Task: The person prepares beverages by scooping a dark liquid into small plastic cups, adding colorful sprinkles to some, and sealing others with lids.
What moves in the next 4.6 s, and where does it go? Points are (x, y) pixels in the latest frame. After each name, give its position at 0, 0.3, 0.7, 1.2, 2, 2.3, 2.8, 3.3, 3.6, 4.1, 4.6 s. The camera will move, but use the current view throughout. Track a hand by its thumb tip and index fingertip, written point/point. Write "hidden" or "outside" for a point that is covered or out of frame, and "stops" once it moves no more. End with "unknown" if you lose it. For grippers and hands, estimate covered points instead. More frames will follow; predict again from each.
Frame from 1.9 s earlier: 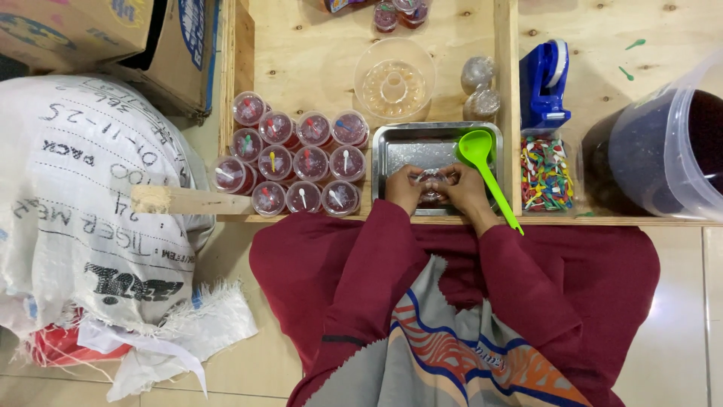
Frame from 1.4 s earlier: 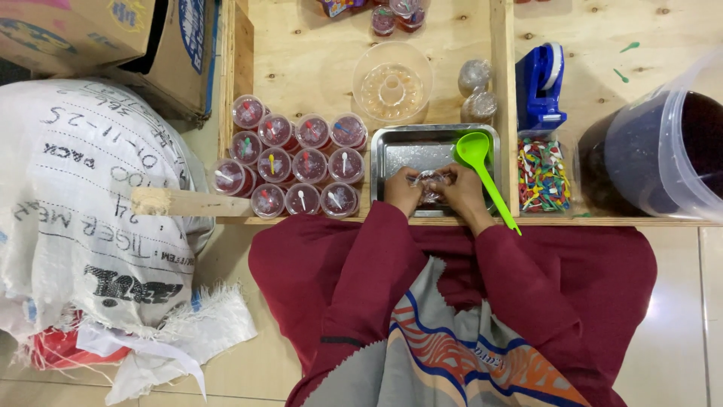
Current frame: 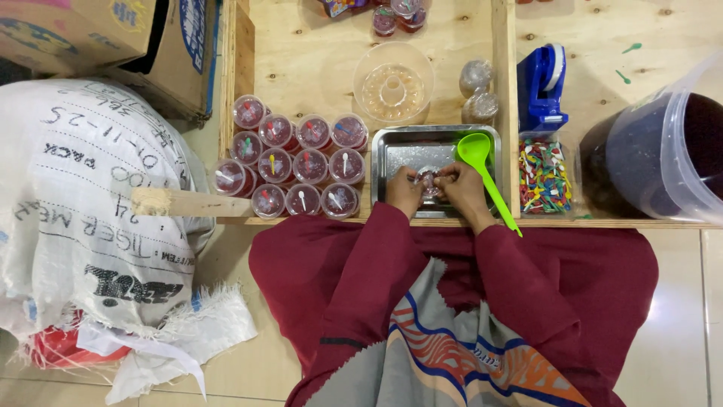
left hand: (426, 183)/(419, 179) (425, 179)/(417, 175) (429, 188)/(418, 176) (422, 181)/(421, 175) (424, 182)/(422, 176) (427, 184)/(424, 177) (426, 178)/(424, 170) (446, 173)/(446, 159) (538, 185)/(541, 180) (535, 189)/(544, 178) (521, 176)/(517, 171)
right hand: (435, 183)/(437, 176) (429, 180)/(438, 172) (433, 181)/(441, 172) (438, 170)/(442, 170) (429, 181)/(436, 175) (433, 180)/(440, 175) (439, 177)/(447, 171) (553, 177)/(560, 171) (553, 190)/(554, 186) (544, 184)/(551, 182) (528, 180)/(530, 176)

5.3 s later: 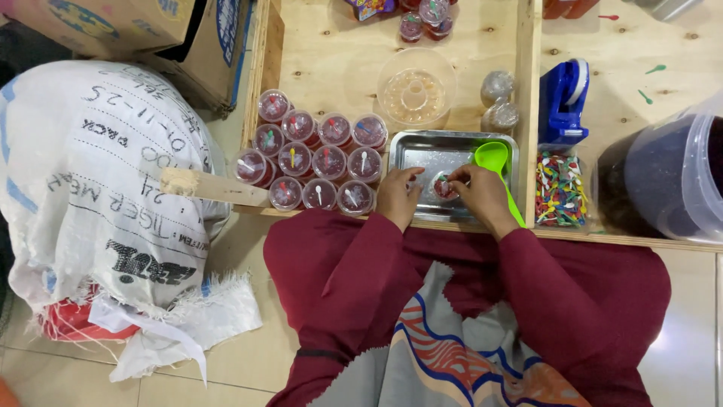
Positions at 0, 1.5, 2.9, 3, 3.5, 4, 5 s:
strip of clear tape: hidden hidden hidden hidden hidden (557, 139) (503, 168)
left hand: (418, 186)/(422, 169) (450, 188)/(454, 168) (545, 164)/(555, 134) (549, 152)/(562, 129) (546, 147)/(564, 133) (553, 145)/(559, 130) (496, 168)/(491, 165)
right hand: (453, 183)/(451, 180) (523, 163)/(523, 157) (566, 139)/(560, 144) (565, 140)/(558, 145) (559, 140)/(555, 145) (567, 141)/(561, 142) (510, 172)/(510, 170)

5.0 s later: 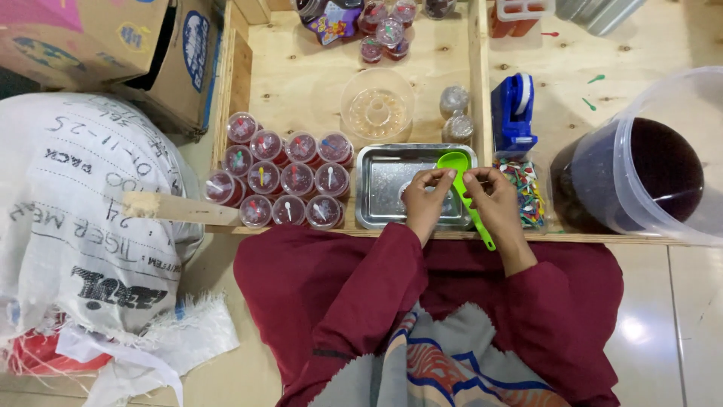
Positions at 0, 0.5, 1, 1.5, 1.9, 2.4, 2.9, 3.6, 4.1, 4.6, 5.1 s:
strip of clear tape: (461, 173) (415, 182) (411, 191) (407, 192) hidden hidden hidden hidden hidden hidden hidden
left hand: (454, 173)/(450, 171) (402, 189)/(395, 178) (404, 198)/(400, 181) (412, 199)/(404, 184) (413, 198)/(405, 187) (413, 200)/(407, 188) (405, 196)/(403, 180) (410, 198)/(405, 186) (409, 196)/(405, 185) (402, 189)/(403, 185) (403, 190)/(402, 187)
right hand: (466, 176)/(467, 174) (430, 184)/(434, 183) (423, 195)/(420, 187) (420, 191)/(422, 187) (421, 193)/(422, 186) (419, 193)/(421, 186) (414, 198)/(420, 196) (415, 195)/(419, 189) (418, 193)/(420, 191) stops

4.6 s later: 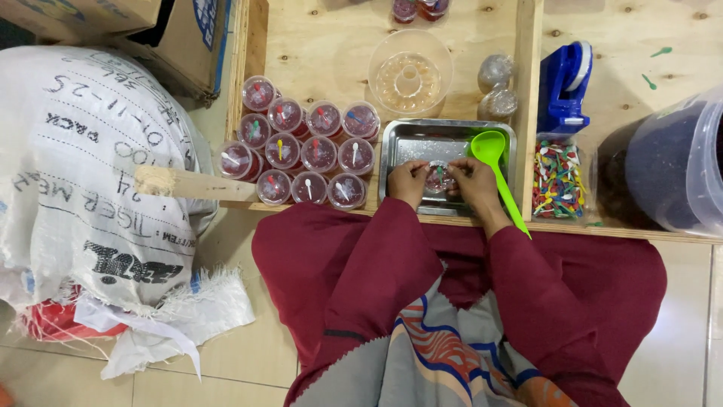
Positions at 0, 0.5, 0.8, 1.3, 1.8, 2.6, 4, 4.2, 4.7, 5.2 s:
lidded cup of dark red drink: (438, 179) (439, 179) (439, 178) (439, 176) (443, 171) (280, 178) (261, 186) stops
tiny green plastic spoon: (439, 174) (440, 175) (439, 173) (439, 173) (442, 166) (277, 175) (259, 183) stops
left hand: (428, 168)/(428, 164) (428, 170)/(427, 166) (436, 176)/(430, 164) (436, 176)/(430, 165) (430, 175)/(430, 155) (252, 216)/(239, 203) (238, 221)/(229, 209) (241, 221)/(229, 209) (425, 213)/(420, 215) (464, 210)/(463, 197)
right hand: (448, 168)/(449, 166) (446, 170)/(447, 168) (446, 176)/(448, 166) (441, 179)/(444, 171) (447, 168)/(448, 159) (281, 172)/(281, 159) (268, 172)/(266, 163) (294, 177)/(288, 163) (443, 200)/(447, 196) (497, 206)/(498, 201)

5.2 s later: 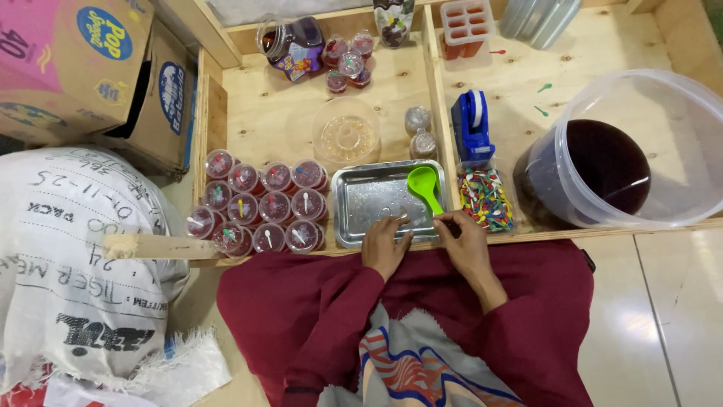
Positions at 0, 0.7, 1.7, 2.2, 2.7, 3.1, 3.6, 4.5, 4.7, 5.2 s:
left hand: (410, 232)/(408, 221) (405, 217)/(400, 201) (414, 190)/(399, 161) (417, 182)/(398, 143) (420, 184)/(399, 145) (419, 184)/(397, 144) (418, 184)/(398, 143) (419, 185)/(396, 143) (421, 183)/(397, 143) (416, 163)/(404, 142)
right hand: (434, 223)/(435, 219) (417, 157)/(415, 132) (418, 159)/(415, 138) (417, 156)/(417, 140) (417, 151)/(415, 141) (412, 146)/(413, 138) (416, 154)/(414, 138) (417, 150)/(411, 138) (416, 150)/(410, 140) (421, 138)/(413, 120)

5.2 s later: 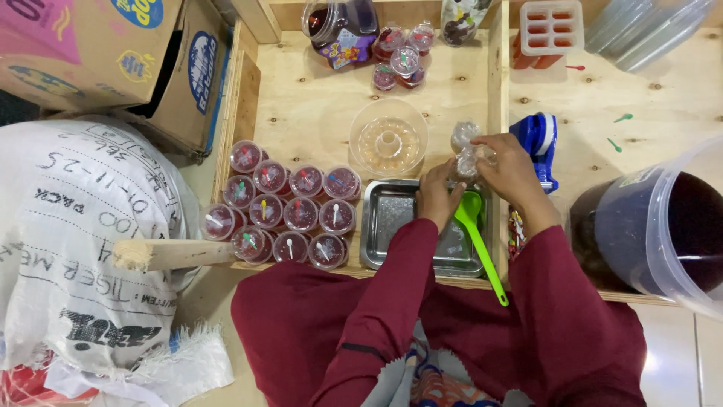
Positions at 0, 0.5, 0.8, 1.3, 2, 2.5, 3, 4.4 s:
empty clear plastic cup: (472, 161) (487, 206) (462, 251) (452, 275) (454, 276) (450, 279) (449, 269) (443, 256)
bright green ladle: (472, 227) (472, 227) (472, 227) (472, 227) (472, 227) (472, 227) (472, 227) (569, 253)
left hand: (463, 186)/(454, 160) (472, 208)/(473, 185) (450, 232)/(463, 218) (458, 290)/(453, 253) (459, 287)/(451, 255) (451, 271)/(445, 248) (438, 259)/(438, 236) (445, 256)/(441, 230)
right hand: (479, 164)/(473, 142) (512, 205)/(496, 184) (489, 244)/(477, 231) (465, 269)/(472, 264) (465, 271)/(472, 270) (458, 283)/(459, 279) (468, 281)/(465, 271) (634, 306)/(615, 284)

